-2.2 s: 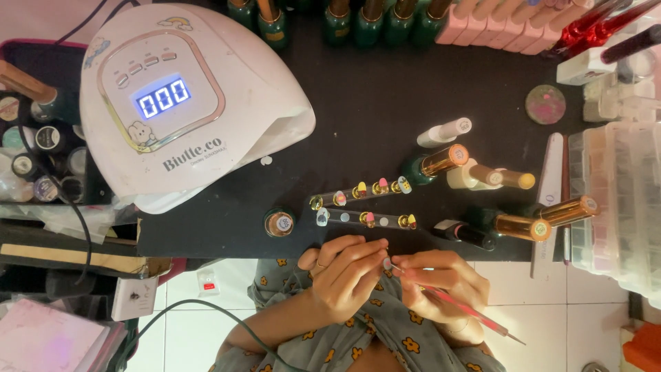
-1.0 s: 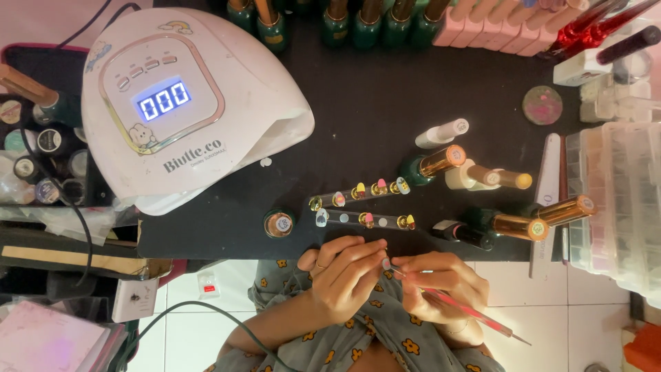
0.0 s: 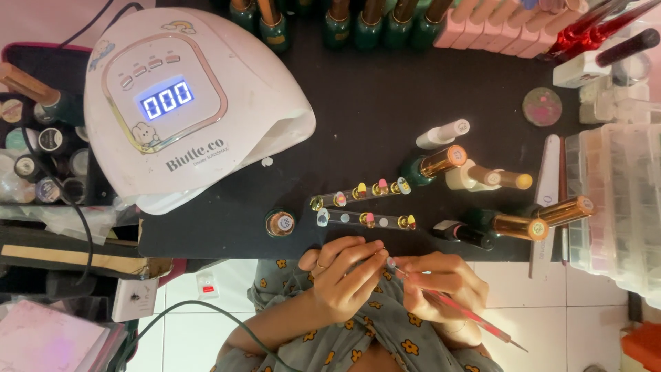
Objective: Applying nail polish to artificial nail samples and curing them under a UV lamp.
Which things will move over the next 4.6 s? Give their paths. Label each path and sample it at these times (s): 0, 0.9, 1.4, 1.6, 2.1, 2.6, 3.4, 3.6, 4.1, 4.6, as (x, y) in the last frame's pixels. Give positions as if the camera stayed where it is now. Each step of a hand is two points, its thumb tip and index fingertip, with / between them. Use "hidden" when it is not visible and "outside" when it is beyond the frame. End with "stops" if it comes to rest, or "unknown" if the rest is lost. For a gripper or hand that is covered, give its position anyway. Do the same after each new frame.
right hand: (402, 274)/(414, 281) (401, 274)/(412, 280) (400, 273)/(412, 279) (400, 273)/(411, 279) (404, 271)/(415, 280) (402, 271)/(411, 275) (401, 271)/(411, 277) (402, 272)/(411, 278) (414, 278)/(427, 282) (403, 273)/(414, 277)

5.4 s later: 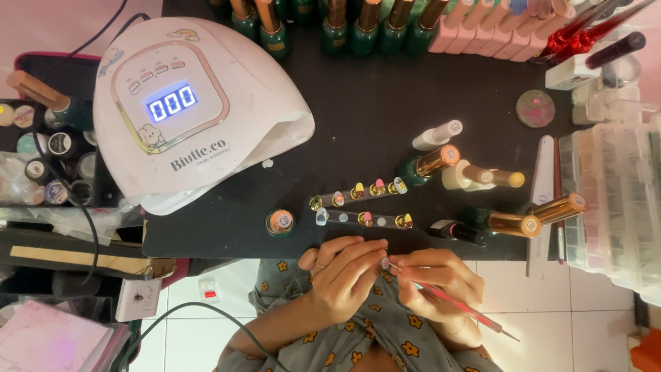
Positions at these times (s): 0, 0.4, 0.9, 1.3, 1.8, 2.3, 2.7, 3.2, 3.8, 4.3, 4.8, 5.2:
pink dotting tool: (454, 302) (455, 303) (457, 303) (457, 302) (457, 301) (463, 303) (467, 304) (463, 304) (472, 313) (460, 321) (458, 306) (454, 301)
pale nail tip on gold stand: (385, 263) (386, 263) (388, 262) (388, 262) (387, 262) (385, 262) (383, 263) (382, 263) (346, 296) (202, 210) (182, 182) (168, 182)
left hand: (381, 259)/(382, 251) (380, 259)/(383, 252) (382, 260)/(385, 253) (382, 259)/(384, 253) (383, 260)/(384, 252) (382, 257)/(383, 252) (382, 256)/(385, 255) (379, 255)/(382, 255) (347, 280)/(341, 287) (210, 211)/(196, 212) (184, 185)/(176, 186) (172, 188)/(168, 194)
right hand: (396, 272)/(407, 272) (396, 273)/(405, 274) (398, 272)/(409, 276) (399, 271)/(408, 273) (398, 271)/(408, 273) (404, 272)/(415, 275) (408, 274)/(420, 278) (404, 276)/(414, 278) (422, 291)/(434, 284) (414, 292)/(422, 285) (415, 279)/(425, 273) (412, 277)/(424, 271)

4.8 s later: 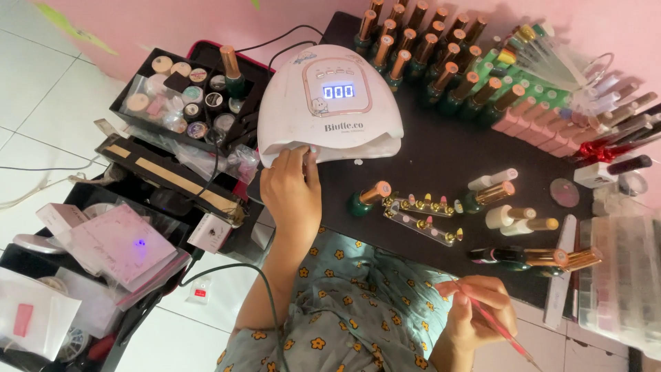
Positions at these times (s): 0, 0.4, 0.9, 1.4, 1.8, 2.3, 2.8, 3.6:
pink dotting tool: (494, 322) (491, 317) (493, 320) (498, 324) (499, 323) (508, 329) (532, 337) (522, 346)
red nail tip on gold stand: hidden hidden hidden hidden hidden hidden (394, 251) (443, 252)
left hand: (312, 154)/(309, 151) (304, 152)/(302, 155) (311, 157)/(308, 145) (342, 169)/(364, 136) (348, 161)/(352, 154) (343, 174)/(349, 143) (379, 287)/(391, 255) (426, 301)/(432, 281)
right hand: (459, 291)/(468, 290) (458, 288)/(468, 288) (459, 288)/(467, 289) (459, 290)/(465, 290) (461, 291)/(467, 291) (466, 291)/(472, 293) (494, 297)/(495, 299) (466, 311)/(470, 307)

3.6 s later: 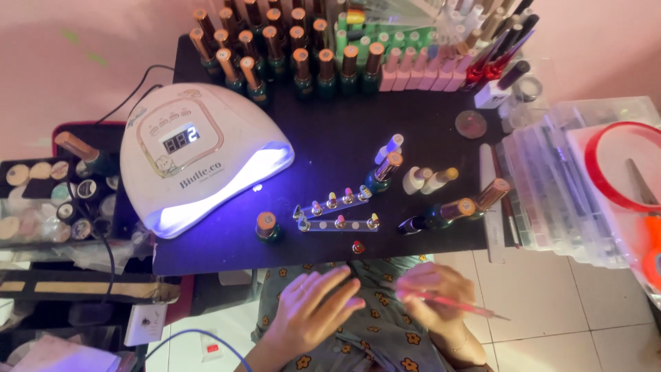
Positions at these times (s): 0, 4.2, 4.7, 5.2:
pink dotting tool: (454, 304) hidden (537, 358) (435, 369)
white nail polish bottle: hidden hidden (466, 331) (408, 354)
left hand: (360, 300)/(354, 282) (357, 290)/(350, 270) (413, 370)/(402, 316) outside/(394, 343)

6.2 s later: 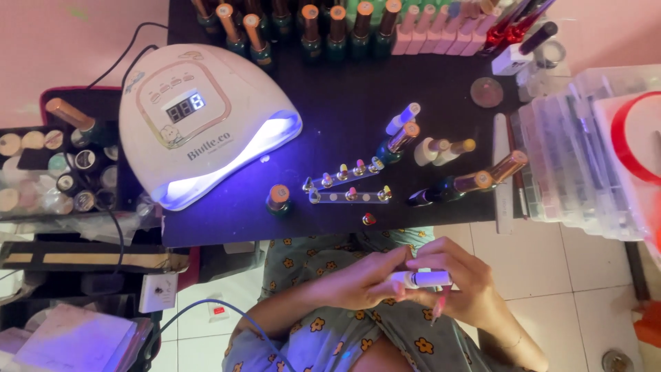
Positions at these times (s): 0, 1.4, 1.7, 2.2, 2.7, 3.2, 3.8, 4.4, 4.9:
pink dotting tool: (441, 303) (340, 348) (341, 347) (366, 341) (369, 325) (353, 335) (387, 335) (509, 229) (504, 228)
white nail polish bottle: (415, 279) (319, 341) (316, 342) (339, 335) (339, 321) (323, 333) (356, 327) (480, 208) (490, 209)
left hand: (404, 291)/(406, 278) (478, 273)/(474, 285) (481, 264)/(474, 285) (468, 270)/(461, 287) (456, 256)/(454, 271) (457, 261)/(459, 273) (467, 270)/(466, 283) (477, 232)/(488, 201) (488, 206)/(487, 201)
right hand: (404, 300)/(410, 267) (327, 346)/(317, 333) (329, 352)/(317, 336) (333, 346)/(336, 324) (336, 336)/(340, 316) (322, 350)/(321, 329) (354, 344)/(352, 320) (468, 209)/(503, 181) (474, 209)/(519, 170)

